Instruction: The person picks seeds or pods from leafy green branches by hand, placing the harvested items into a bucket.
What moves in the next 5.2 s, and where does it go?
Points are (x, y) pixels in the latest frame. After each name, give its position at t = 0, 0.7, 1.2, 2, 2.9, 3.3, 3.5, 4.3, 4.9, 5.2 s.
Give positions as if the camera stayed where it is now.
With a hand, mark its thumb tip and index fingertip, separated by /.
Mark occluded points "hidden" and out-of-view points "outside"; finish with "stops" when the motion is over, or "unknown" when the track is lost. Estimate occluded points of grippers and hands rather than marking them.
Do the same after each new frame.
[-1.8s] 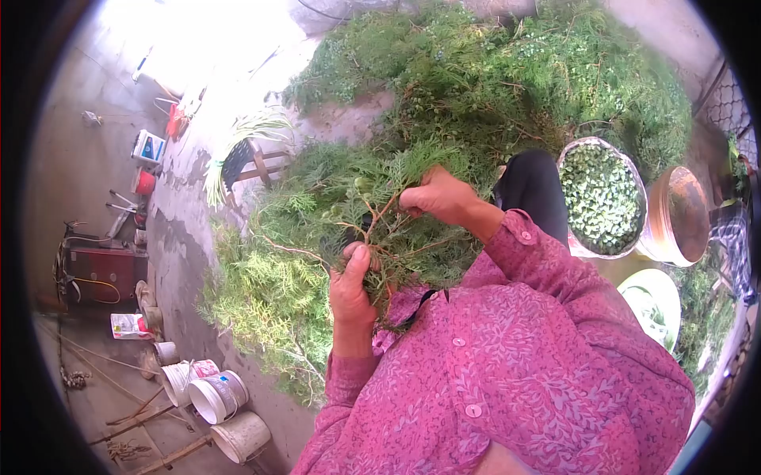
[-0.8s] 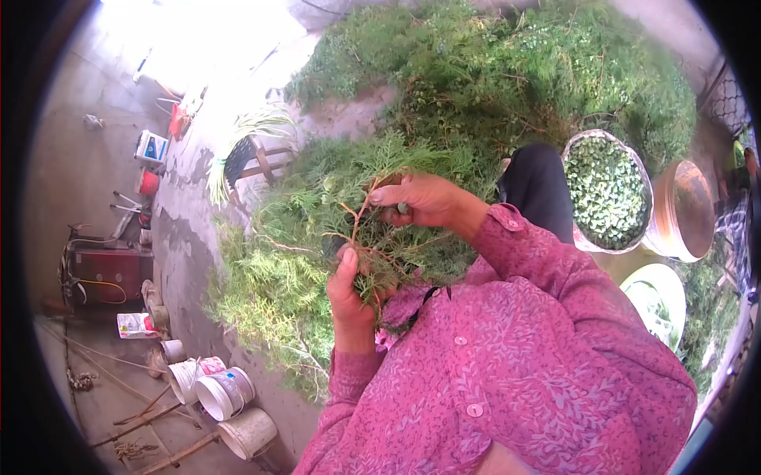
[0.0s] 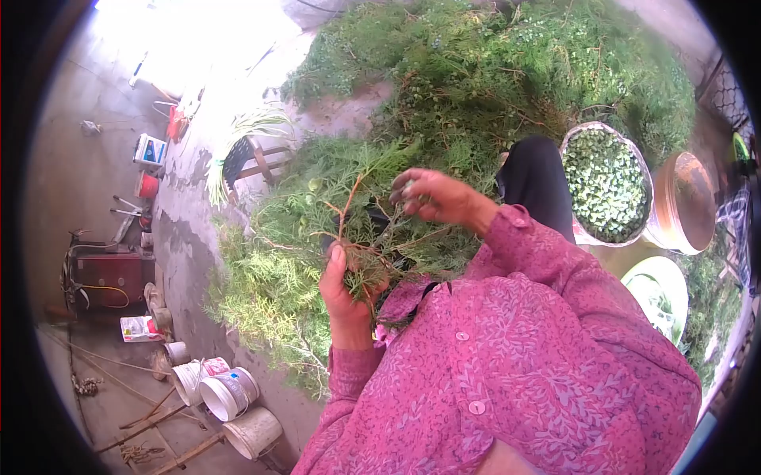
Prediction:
forked cypress branch with a woody stem: (359, 226) (368, 222) (387, 209) (421, 196) (394, 223) (407, 233) (419, 243) (411, 248) (412, 244) (414, 238)
left hand: (332, 244)/(345, 257) (337, 245)/(356, 252) (359, 239)/(372, 233) (421, 224)/(417, 225) (406, 254)/(407, 257) (400, 281)/(401, 285) (406, 286)/(407, 287) (410, 289)/(408, 292) (407, 283)/(409, 287) (408, 277)/(409, 283)
right hand: (406, 189)/(398, 184) (375, 222)/(364, 217) (551, 150)/(549, 142) (585, 130)/(575, 120) (431, 174)/(422, 159) (456, 144)/(445, 146) (432, 180)/(422, 185) (426, 243)/(406, 224) (431, 233)/(403, 213) (433, 226)/(412, 212)

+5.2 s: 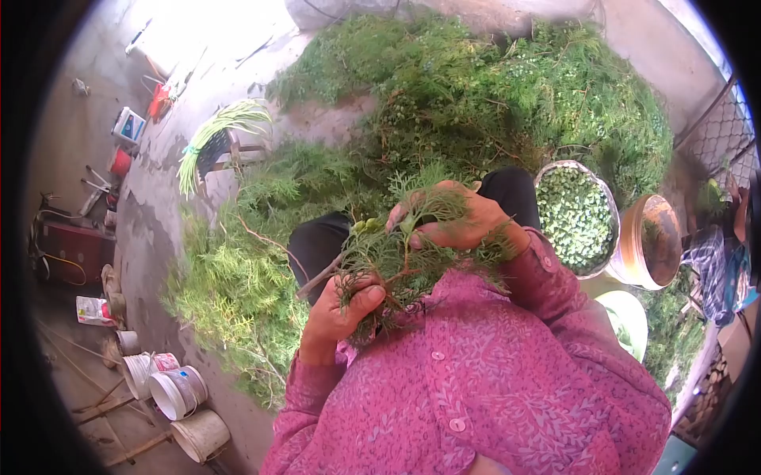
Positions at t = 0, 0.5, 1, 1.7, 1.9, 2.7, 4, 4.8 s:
forked cypress branch with a woody stem: (392, 252) (390, 254) (396, 250) (402, 265) (398, 268) (394, 257) (385, 240) (335, 199)
left hand: (383, 290)/(382, 296) (384, 290)/(384, 296) (395, 289)/(393, 296) (407, 301)/(402, 304) (406, 301)/(402, 302) (385, 276)/(386, 288) (370, 273)/(369, 268) (272, 138)/(288, 138)
right hand: (413, 242)/(394, 226) (431, 211)/(411, 199) (429, 238)/(416, 236) (410, 203)/(395, 212) (384, 226)/(367, 227) (386, 209)/(386, 202) (411, 190)/(410, 183) (547, 174)/(544, 170)

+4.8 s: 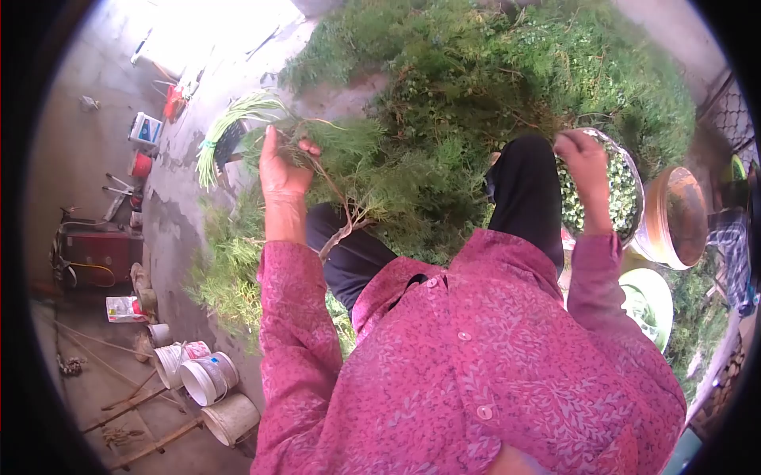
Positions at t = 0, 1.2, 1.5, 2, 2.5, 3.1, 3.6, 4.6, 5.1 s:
forked cypress branch with a woody stem: (339, 178) (392, 161) (384, 164) (355, 163) (333, 202) (327, 209) (335, 209) (330, 209) (339, 209)
left hand: (271, 125)/(287, 123) (377, 131)/(383, 105) (385, 143)/(376, 140) (349, 149)/(341, 149) (311, 187)/(304, 182) (341, 203)/(337, 198) (343, 218)/(335, 202) (326, 208)/(322, 198) (348, 223)/(338, 205)
right hand: (559, 141)/(557, 136) (406, 173)/(394, 165) (378, 170)/(369, 167) (338, 203)/(344, 197) (385, 185)/(382, 160) (362, 194)/(354, 162) (398, 135)/(392, 144) (380, 200)/(375, 195) (377, 206)/(381, 189)

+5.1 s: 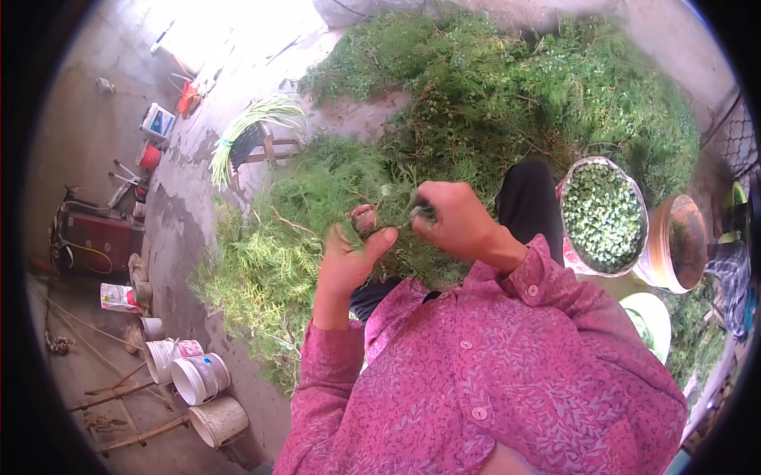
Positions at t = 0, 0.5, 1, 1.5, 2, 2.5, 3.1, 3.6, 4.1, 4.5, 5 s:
forked cypress branch with a woody stem: (378, 216) (372, 215) (378, 216) (359, 210) (355, 210) (373, 193) (400, 154) (322, 240) (297, 322) (275, 334) (275, 285)
cypress branch laden with pale green cones: hidden hidden hidden (460, 204) (460, 204) (460, 204) (451, 190) (445, 157) (475, 93) (442, 99) (353, 84)
left hand: (388, 231)/(375, 213) (402, 237)/(397, 231) (409, 241)/(399, 239) (299, 196)/(282, 188) (276, 199)/(273, 198) (292, 186)/(285, 188) (294, 230)/(277, 215) (183, 293)/(184, 283) (193, 348)/(200, 341) (231, 337)/(233, 329) (266, 320)/(274, 312)
right hand: (416, 217)/(420, 201) (410, 179)/(401, 180) (401, 200)/(399, 200) (606, 169)/(611, 157) (547, 171)/(547, 160) (419, 219)/(422, 236) (409, 206)/(406, 216) (410, 196)/(410, 185) (413, 157)/(413, 131) (416, 166)/(412, 140) (370, 164)/(370, 131)

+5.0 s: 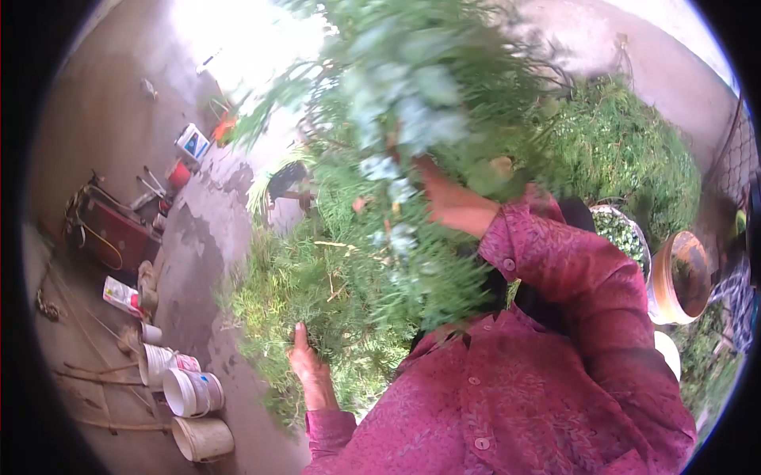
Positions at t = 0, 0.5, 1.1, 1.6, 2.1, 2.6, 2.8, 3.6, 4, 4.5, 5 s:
forked cypress branch with a woody stem: (327, 279) (332, 318) (366, 320) stops
cypress branch laden with pale green cones: (410, 131) (348, 173) (315, 208) (324, 203) (307, 223) (335, 227) (340, 226) (349, 232) (365, 227) (370, 205) (380, 203)
left hand: (298, 325)/(305, 321) (316, 354)/(317, 354) (310, 316)/(275, 308) (305, 273)/(295, 262) (300, 280)/(301, 277) (353, 282)/(354, 282) (361, 279)/(361, 280) (360, 286)/(357, 282) (378, 276)/(377, 261) (363, 259)/(364, 257) (366, 246)/(367, 247)
right hand: (414, 199)/(415, 173) (355, 237)/(357, 209) (334, 259)/(337, 246) (334, 258)/(342, 254) (337, 278)/(332, 267) (340, 269)/(348, 273) (347, 264)/(356, 270) (371, 267)/(374, 269) (381, 259)/(385, 261) (379, 246)/(377, 253) (379, 229)/(375, 244)

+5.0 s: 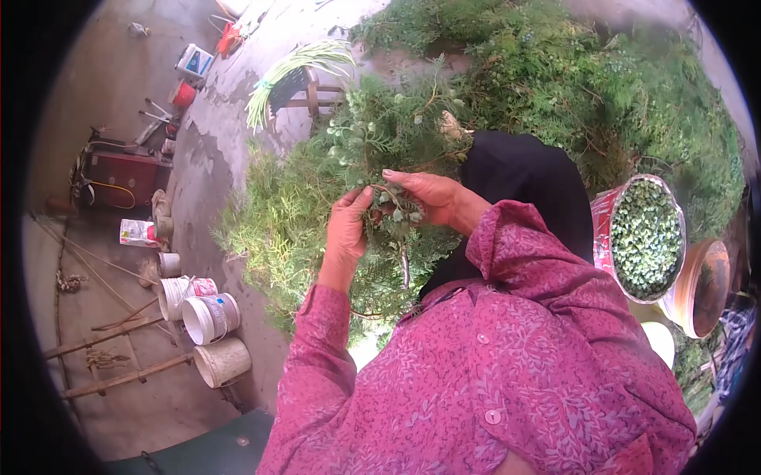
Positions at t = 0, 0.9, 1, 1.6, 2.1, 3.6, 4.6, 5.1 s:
cypress branch laden with pale green cones: (383, 152) (383, 162) (385, 164) (385, 163) (356, 168) (380, 159) (394, 161) (393, 165)
handful of small green cypress cones: hidden (406, 211) (407, 212) (414, 200) (410, 185) (407, 184) (431, 229) (433, 229)
left hand: (370, 190)/(373, 189) (368, 203)/(373, 202) (371, 204)/(375, 203) (363, 206)/(361, 212) (325, 211)/(332, 223) (352, 206)/(356, 213) (365, 200)/(363, 205) (367, 204)/(365, 212)
right hand: (387, 172)/(381, 191) (385, 188)/(381, 199) (387, 189)/(386, 198) (399, 184)/(400, 183) (402, 164)/(393, 174) (389, 200)/(390, 181) (423, 218)/(430, 230) (420, 207)/(416, 217)

